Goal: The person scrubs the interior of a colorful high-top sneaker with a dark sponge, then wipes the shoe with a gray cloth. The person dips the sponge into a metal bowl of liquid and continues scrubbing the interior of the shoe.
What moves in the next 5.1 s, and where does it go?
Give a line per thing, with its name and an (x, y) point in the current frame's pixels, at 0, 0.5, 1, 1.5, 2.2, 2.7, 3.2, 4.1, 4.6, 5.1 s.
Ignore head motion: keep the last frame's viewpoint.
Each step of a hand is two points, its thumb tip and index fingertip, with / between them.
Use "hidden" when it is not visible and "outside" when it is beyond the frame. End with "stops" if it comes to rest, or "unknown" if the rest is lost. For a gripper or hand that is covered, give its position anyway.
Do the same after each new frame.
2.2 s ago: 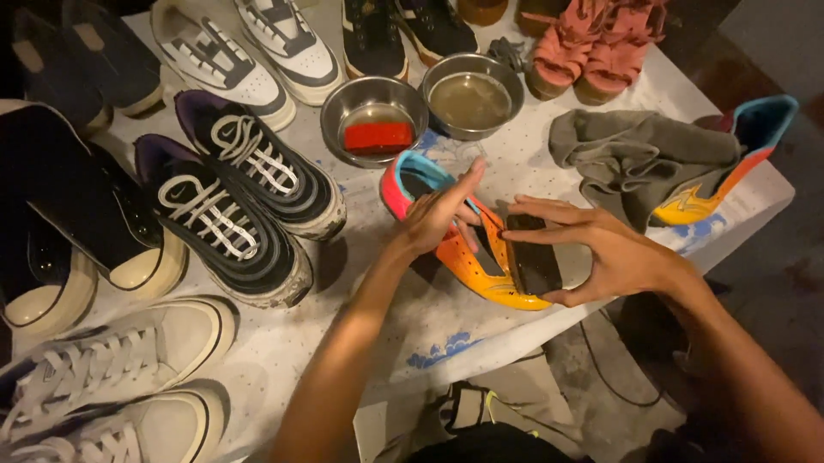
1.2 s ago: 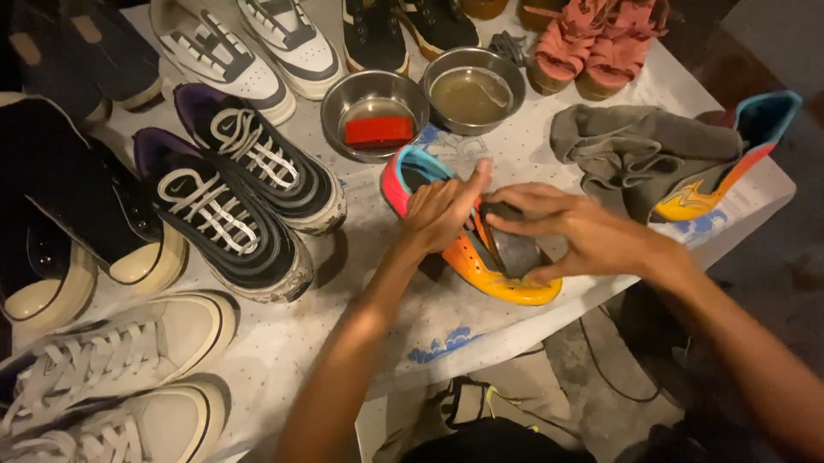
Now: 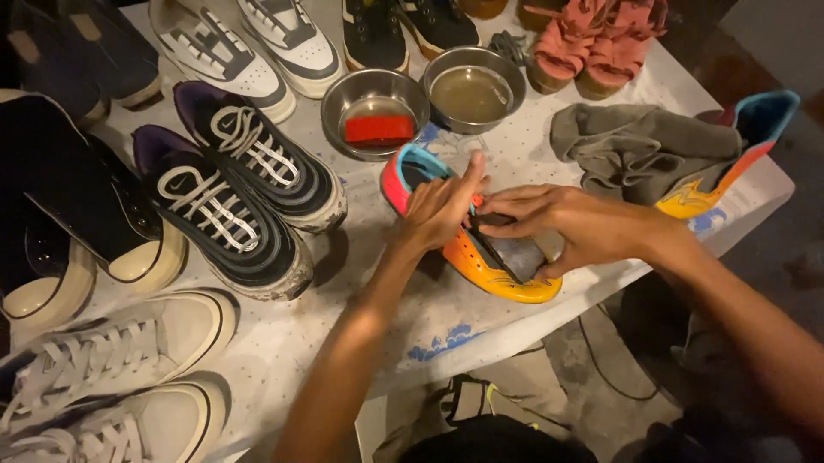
dark sponge: (514, 248) (545, 281) (517, 218) (517, 237) (525, 243) (528, 246) (516, 238) (513, 224) (528, 241) (521, 253)
left hand: (477, 159)/(493, 183) (475, 157)/(493, 181) (477, 157)/(488, 180) (471, 174)/(491, 169) (478, 147)/(493, 178) (481, 157)/(492, 174) (479, 152)/(492, 176) (478, 156)/(490, 175) (475, 158)/(490, 162) (472, 156)/(489, 170)
right hand: (544, 284)/(484, 237) (569, 310)/(502, 259) (512, 270)/(501, 208) (497, 264)/(521, 208) (496, 249)/(534, 213) (494, 254)/(528, 213) (497, 274)/(512, 219) (512, 273)/(503, 221) (516, 278)/(512, 224) (513, 289)/(511, 230)

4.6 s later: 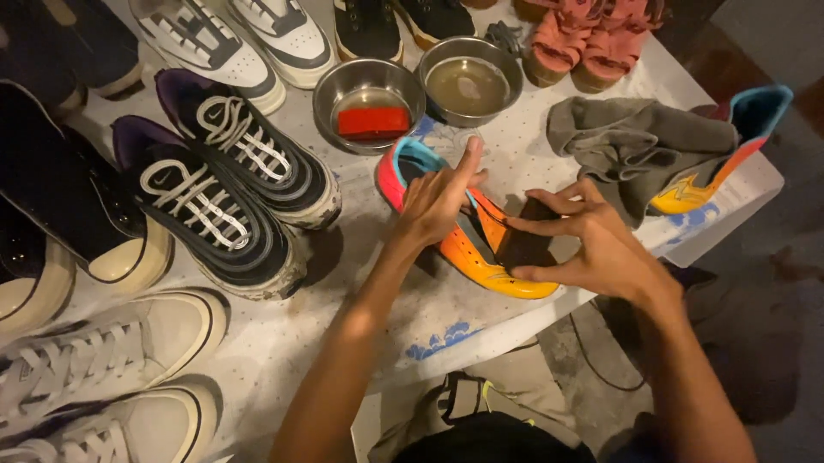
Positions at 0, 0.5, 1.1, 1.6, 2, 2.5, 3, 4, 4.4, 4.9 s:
dark sponge: (528, 234) (522, 246) (535, 218) (521, 220) (505, 211) (505, 193) (510, 188) (523, 223) (548, 212) (563, 224)
left hand: (477, 148)/(490, 153) (474, 146)/(489, 161) (477, 137)/(490, 169) (475, 146)/(490, 160) (473, 142)/(491, 167) (463, 139)/(485, 165) stops
right hand: (515, 272)/(511, 216) (512, 282)/(511, 223) (517, 266)/(523, 206) (492, 251)/(515, 197) (480, 229)/(497, 179) (482, 206)/(498, 161) (490, 203)/(495, 164) (503, 257)/(509, 196) (529, 262)/(529, 202) (534, 281)/(542, 224)

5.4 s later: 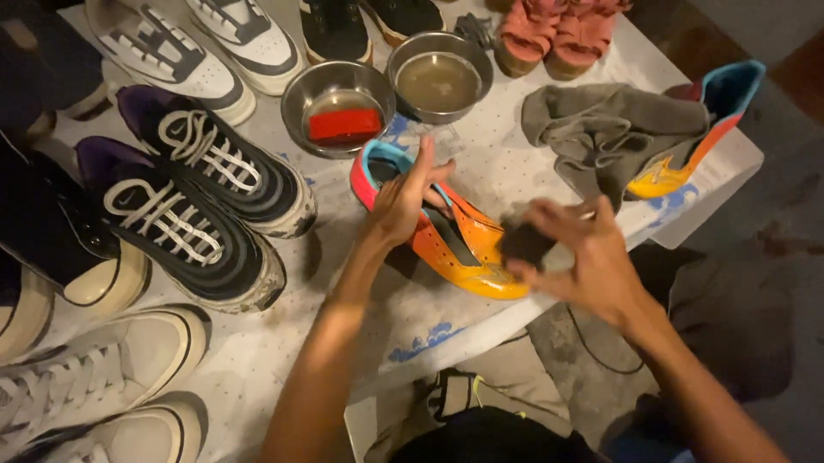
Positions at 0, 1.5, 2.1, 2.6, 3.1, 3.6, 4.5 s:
dark sponge: (527, 242) (330, 106) (350, 101) (331, 103) (338, 100) stops
gray cloth: (610, 131) (610, 131) (610, 131) (610, 131) (610, 131) (586, 141) (571, 183)
left hand: (426, 144)/(456, 166) (454, 179)/(455, 226) (446, 185)/(448, 221) (450, 189)/(458, 208) (414, 163)/(439, 164) (408, 133)/(450, 160) (396, 135)/(443, 167)
right hand: (506, 278)/(521, 222) (309, 113)/(344, 80) (346, 110)/(347, 92) (352, 107)/(342, 96) (591, 122)/(616, 82) (629, 143)/(611, 105) (605, 175)/(638, 180)

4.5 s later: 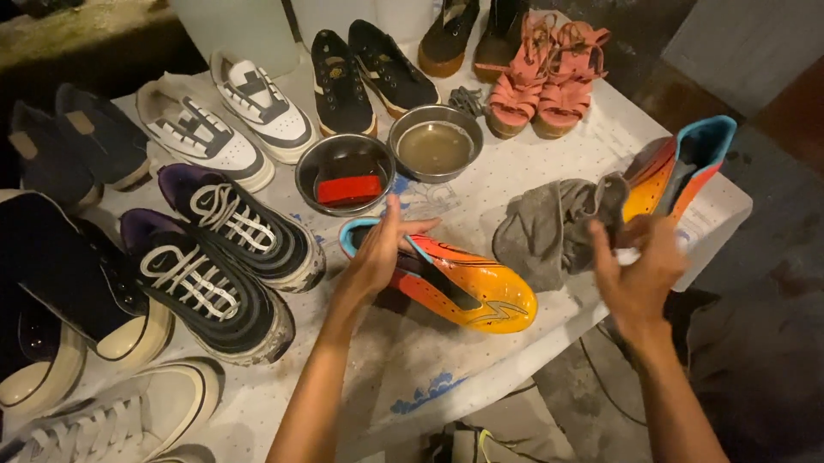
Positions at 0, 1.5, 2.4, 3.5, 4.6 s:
gray cloth: (560, 229) (512, 223) (538, 240) (524, 222) (535, 240)
left hand: (390, 196)/(438, 220) (388, 196)/(432, 218) (408, 179)/(434, 196) (417, 205)/(423, 178) (433, 184)/(442, 197)
right hand: (591, 221)/(621, 225) (460, 280)/(438, 251) (598, 277)/(590, 300) (474, 268)/(440, 254) (577, 238)/(538, 220)

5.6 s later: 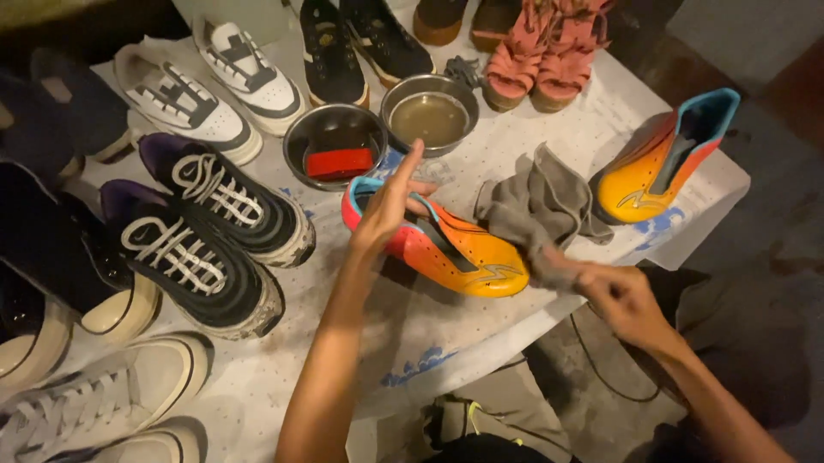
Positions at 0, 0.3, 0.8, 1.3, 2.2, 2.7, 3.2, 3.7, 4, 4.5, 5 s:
orange, pink and blue sneaker: (436, 244) (436, 243) (429, 243) (384, 232) (417, 238) (410, 239) (434, 239) (434, 237) (441, 246) (445, 251) (436, 248)
gray cloth: (538, 213) (536, 211) (538, 227) (477, 227) (510, 232) (507, 232) (530, 216) (528, 219) (527, 219) (528, 213) (527, 233)
left hand: (425, 144)/(422, 163) (424, 139)/(418, 159) (411, 139)/(417, 145) (427, 167)/(441, 188) (425, 164)/(459, 158) (427, 168)/(461, 164) (431, 224)/(437, 174) (437, 225)/(456, 195) (448, 225)/(457, 187) (438, 234)/(452, 196) (442, 230)/(453, 202)
right hand: (560, 278)/(534, 259) (525, 289)/(507, 258) (530, 303)/(510, 277) (445, 299)/(413, 276) (508, 314)/(486, 280) (497, 305)/(481, 292) (591, 281)/(561, 269) (545, 278)/(521, 272) (533, 280)/(519, 269) (563, 277)/(542, 266) (551, 313)/(528, 305)

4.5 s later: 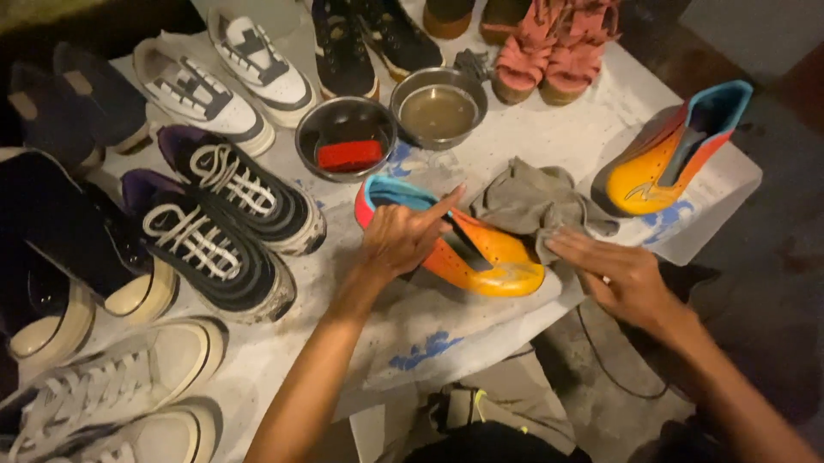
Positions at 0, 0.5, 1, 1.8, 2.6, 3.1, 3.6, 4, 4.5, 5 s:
orange, pink and blue sneaker: (453, 243) (445, 240) (438, 253) (442, 252) (343, 259) (418, 275) (413, 263) (420, 237) (409, 250) (405, 248)
gray cloth: (537, 206) (535, 225) (528, 231) (524, 212) (521, 199) (565, 196) (572, 191) stops
left hand: (447, 227)/(461, 189) (451, 222)/(462, 195) (443, 237)/(452, 205) (415, 220)/(416, 166) (288, 165)/(352, 131) (401, 182)/(437, 168) (391, 191)/(438, 167) (362, 204)/(375, 192) (363, 212)/(399, 228) (372, 216)/(392, 241)
right hand: (571, 269)/(550, 259) (558, 305)/(535, 297) (523, 313)/(505, 302) (525, 276)/(502, 265) (534, 223)/(512, 192) (515, 214)/(515, 173) (459, 225)/(444, 218) (474, 219)/(464, 204) (350, 138)/(350, 128) (361, 144)/(352, 120)

